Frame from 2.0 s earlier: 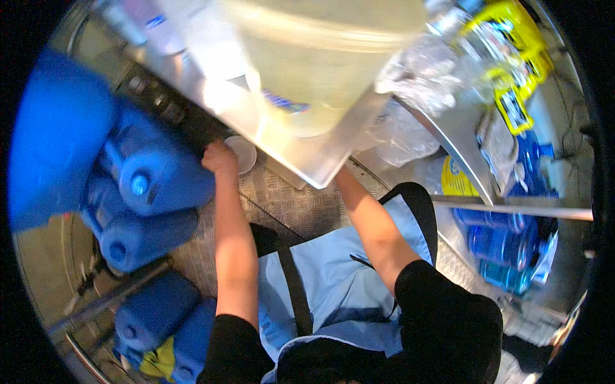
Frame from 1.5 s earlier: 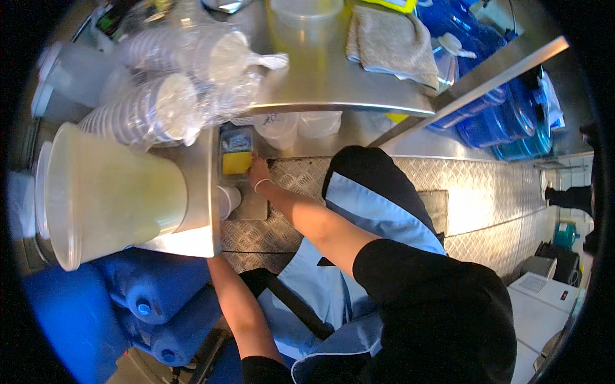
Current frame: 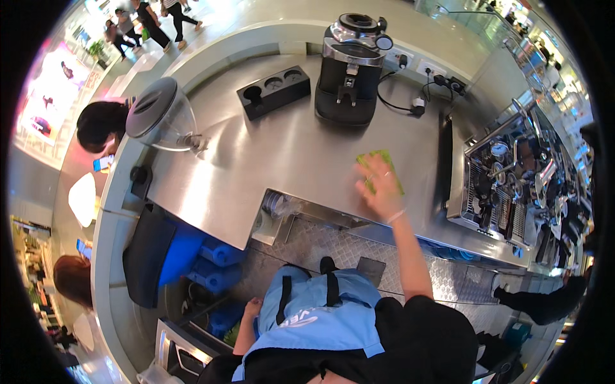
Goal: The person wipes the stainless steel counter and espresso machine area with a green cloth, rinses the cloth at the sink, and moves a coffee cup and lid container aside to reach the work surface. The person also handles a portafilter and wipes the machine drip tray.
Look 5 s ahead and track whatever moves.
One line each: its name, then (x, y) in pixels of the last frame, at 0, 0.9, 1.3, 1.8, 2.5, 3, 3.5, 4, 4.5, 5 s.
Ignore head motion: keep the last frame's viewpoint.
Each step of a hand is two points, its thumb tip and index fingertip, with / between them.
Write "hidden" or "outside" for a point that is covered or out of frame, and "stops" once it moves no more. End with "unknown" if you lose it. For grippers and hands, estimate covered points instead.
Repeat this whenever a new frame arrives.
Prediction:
green cloth: (381, 169) (380, 171) (437, 239) (426, 224) (477, 241) (474, 241) (466, 239) stops
black-handled portafilter: hidden hidden hidden (505, 215) (505, 215) (504, 194) (501, 221) (500, 228) (515, 201) (511, 206)
left hand: (261, 299)/(263, 300) (251, 254)/(251, 257) (295, 235)/(292, 237) (313, 261)/(304, 261) (446, 259)/(443, 253) (476, 246)/(469, 244) (491, 240)/(484, 249) (490, 237)/(480, 258) (512, 209)/(494, 219) (481, 262)/(471, 251)
right hand: (355, 192)/(354, 174) (369, 179)/(375, 162) (420, 242)/(432, 230) (413, 234)/(413, 212) (489, 244)/(494, 234) (497, 205)/(503, 207) (489, 238)/(491, 235) (489, 251)/(487, 242) (499, 205)/(497, 207) (502, 214)/(507, 208)

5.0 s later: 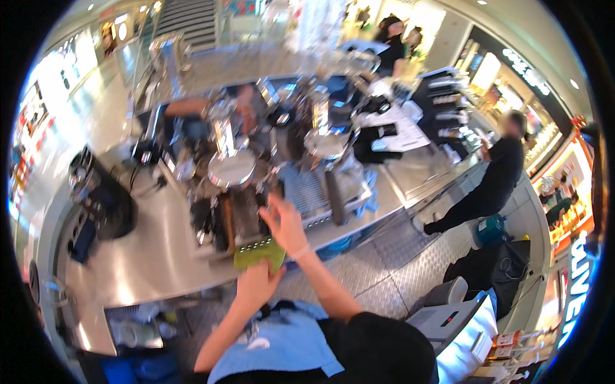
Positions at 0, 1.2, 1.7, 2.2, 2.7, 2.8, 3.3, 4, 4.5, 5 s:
tamper with black knob: (201, 226) (201, 226) (201, 226) (201, 226) (201, 226) (201, 226) (201, 226) (239, 234) (233, 248) (159, 342)
round black and steel coffee distributor: (201, 208) (201, 208) (201, 208) (201, 208) (201, 208) (201, 208) (201, 208) (208, 211) (174, 239) outside
left hand: (284, 270)/(269, 266) (312, 231)/(306, 229) (290, 311)/(287, 307) (266, 322)/(260, 320) (262, 317)/(258, 316) (259, 316)/(255, 316) (229, 317)/(222, 324) (221, 215)/(204, 203) (178, 237)/(177, 237) outside
right hand: (265, 210)/(272, 199) (329, 223)/(329, 222) (351, 218)/(348, 217) (348, 213)/(351, 202) (346, 187)/(343, 177) (338, 201)/(342, 190) (235, 238)/(234, 229) (228, 230)/(236, 221) (228, 235)/(232, 229) (152, 332)/(155, 337)

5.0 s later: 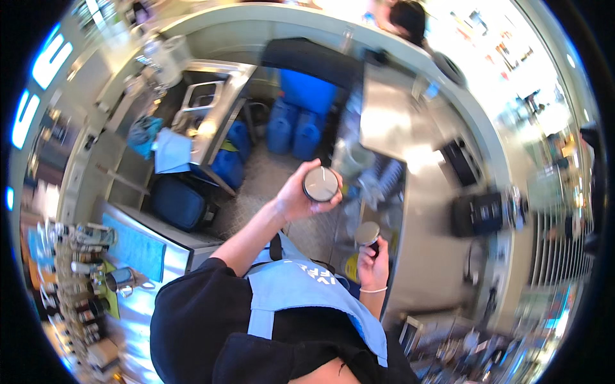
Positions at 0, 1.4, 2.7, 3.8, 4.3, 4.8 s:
tamper with black knob: (369, 239) (184, 117) (198, 78) (236, 76) (234, 73) (231, 71)
round black and steel coffee distributor: (320, 184) (173, 120) (179, 112) (180, 109) (176, 113) (176, 106)
left hand: (318, 159)/(339, 184) (167, 130)/(171, 115) (169, 115)/(173, 109) (171, 106)/(179, 106) (168, 117)/(173, 108) (175, 101)/(169, 99)
right hand: (381, 237)/(375, 238) (171, 101)/(175, 109) (201, 83)/(202, 79) (246, 81)/(238, 76) (207, 83)/(206, 79) (174, 104)/(171, 109)

